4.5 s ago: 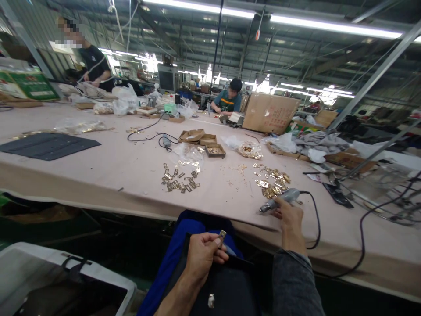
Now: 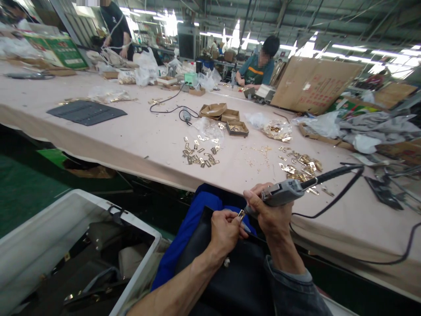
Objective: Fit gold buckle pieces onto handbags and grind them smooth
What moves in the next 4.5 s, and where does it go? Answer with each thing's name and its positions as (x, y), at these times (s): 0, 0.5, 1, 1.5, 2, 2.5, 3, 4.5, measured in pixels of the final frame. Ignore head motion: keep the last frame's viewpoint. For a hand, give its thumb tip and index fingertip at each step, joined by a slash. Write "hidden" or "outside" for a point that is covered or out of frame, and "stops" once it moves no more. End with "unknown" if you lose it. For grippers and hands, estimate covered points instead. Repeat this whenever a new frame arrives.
gray corded rotary tool: (275, 196) (262, 194) (312, 185) (299, 182) (290, 179) (291, 180) (291, 180) (275, 216)
black handbag: (233, 268) (232, 269) (226, 252) (233, 246) (233, 246) (233, 247) (232, 246) (232, 264)
left hand: (242, 217)/(245, 222) (243, 220)/(244, 225) (242, 218)/(244, 214) (240, 216)/(243, 207) (240, 215)/(244, 207) (240, 215)/(244, 210) (241, 214)/(245, 212) (240, 214)/(245, 220)
right hand: (246, 193)/(253, 200) (236, 200)/(246, 202) (314, 168)/(315, 172) (299, 167)/(301, 172) (292, 165)/(293, 171) (294, 164)/(293, 172) (295, 164)/(293, 172) (241, 212)/(246, 210)

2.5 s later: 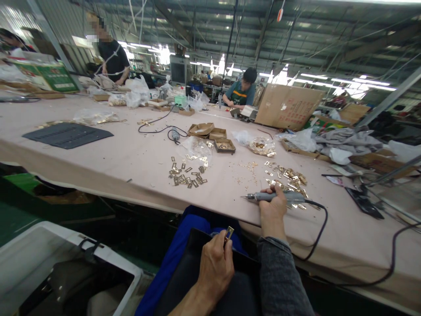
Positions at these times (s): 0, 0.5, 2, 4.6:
gray corded rotary tool: (278, 197) (277, 197) (262, 241) (286, 207)
black handbag: (220, 283) (219, 282) (220, 307) hidden
left hand: (228, 241)/(232, 235) (229, 240)/(233, 237) (228, 240)/(233, 248) (226, 262)/(227, 255)
right hand: (278, 181)/(279, 189) (278, 181)/(278, 189) (224, 240)/(230, 238) (308, 219)/(320, 222)

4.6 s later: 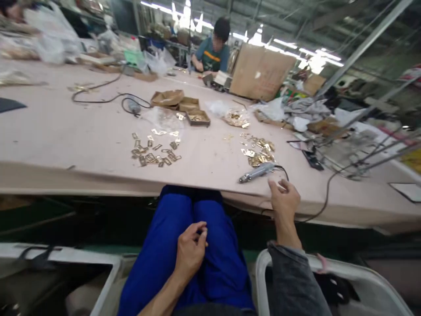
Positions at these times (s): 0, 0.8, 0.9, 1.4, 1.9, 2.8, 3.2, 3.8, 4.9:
olive green handbag: hidden (287, 311) (285, 303) (324, 313) outside (179, 269) (186, 275) (191, 307) outside
left hand: (206, 229)/(207, 223) (220, 226)/(214, 222) (220, 226)/(214, 222) (221, 230)/(214, 224) (225, 292)/(217, 257) (209, 286)/(198, 258) (212, 269)/(216, 266) (125, 306)/(111, 287) (206, 315)/(196, 296)
right hand: (275, 177)/(283, 178) outside outside outside (308, 283)/(329, 291) (207, 225)/(204, 226) (205, 223)/(204, 225) (211, 239)/(211, 241) (208, 246)/(212, 250)

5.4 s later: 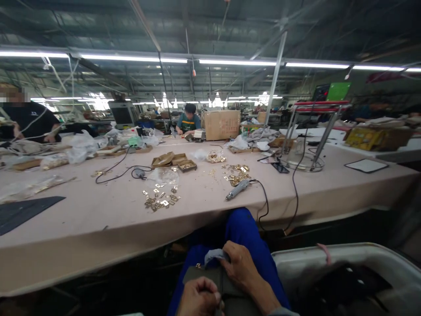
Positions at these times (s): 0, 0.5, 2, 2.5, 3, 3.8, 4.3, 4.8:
olive green handbag: (220, 291) (224, 293) hidden hidden hidden (219, 266) (220, 270) (220, 272)
gold buckle plate: hidden hidden hidden (253, 180) (251, 181) (214, 254) (215, 258) (215, 259)
right hand: (223, 258)/(225, 260) (224, 259)/(228, 261) (244, 200)/(242, 198) (254, 179)/(256, 181) (251, 183)/(253, 182) (211, 246)/(210, 252) (212, 251)/(211, 254) (211, 253)/(212, 256)

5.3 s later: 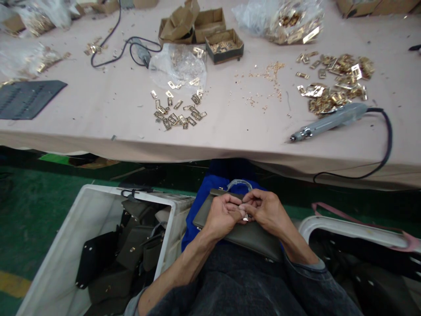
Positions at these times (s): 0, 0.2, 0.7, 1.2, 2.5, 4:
gold buckle plate: (245, 216) (244, 216) (241, 211) (247, 203) (246, 199) (248, 194)
left hand: (246, 212)/(241, 205) (246, 214)/(240, 205) (240, 213)/(238, 204) (248, 203)/(249, 200) (249, 201)/(249, 201) (247, 199)/(246, 194)
right hand: (241, 206)/(243, 205) (242, 207)/(244, 207) (248, 216)/(240, 210) (252, 202)/(253, 212) (248, 191)/(248, 201) (251, 186)/(251, 195)

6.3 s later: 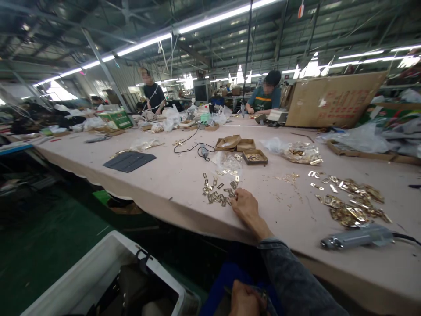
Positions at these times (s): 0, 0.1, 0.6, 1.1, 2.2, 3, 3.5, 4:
olive green handbag: (247, 307) (246, 307) (248, 308) outside outside outside outside outside
gold buckle plate: hidden hidden (263, 292) (266, 294) (270, 299) (269, 298) (272, 305) (274, 305)
gold buckle frame: (234, 195) (234, 193) (241, 206) (242, 208) (270, 293) (269, 293) (272, 302) (274, 303)
left hand: (260, 307)/(256, 297) (257, 307)/(255, 296) (258, 306)/(257, 293) (269, 293)/(268, 304) (274, 302)/(278, 305) (275, 302)/(277, 308) (276, 311)/outside outside
right hand: (234, 198)/(234, 194) (234, 199)/(233, 196) (243, 208)/(243, 210) (245, 212)/(244, 213) (270, 284)/(269, 285) (273, 293)/(267, 287) (278, 304)/(268, 298) (281, 307)/(273, 303)

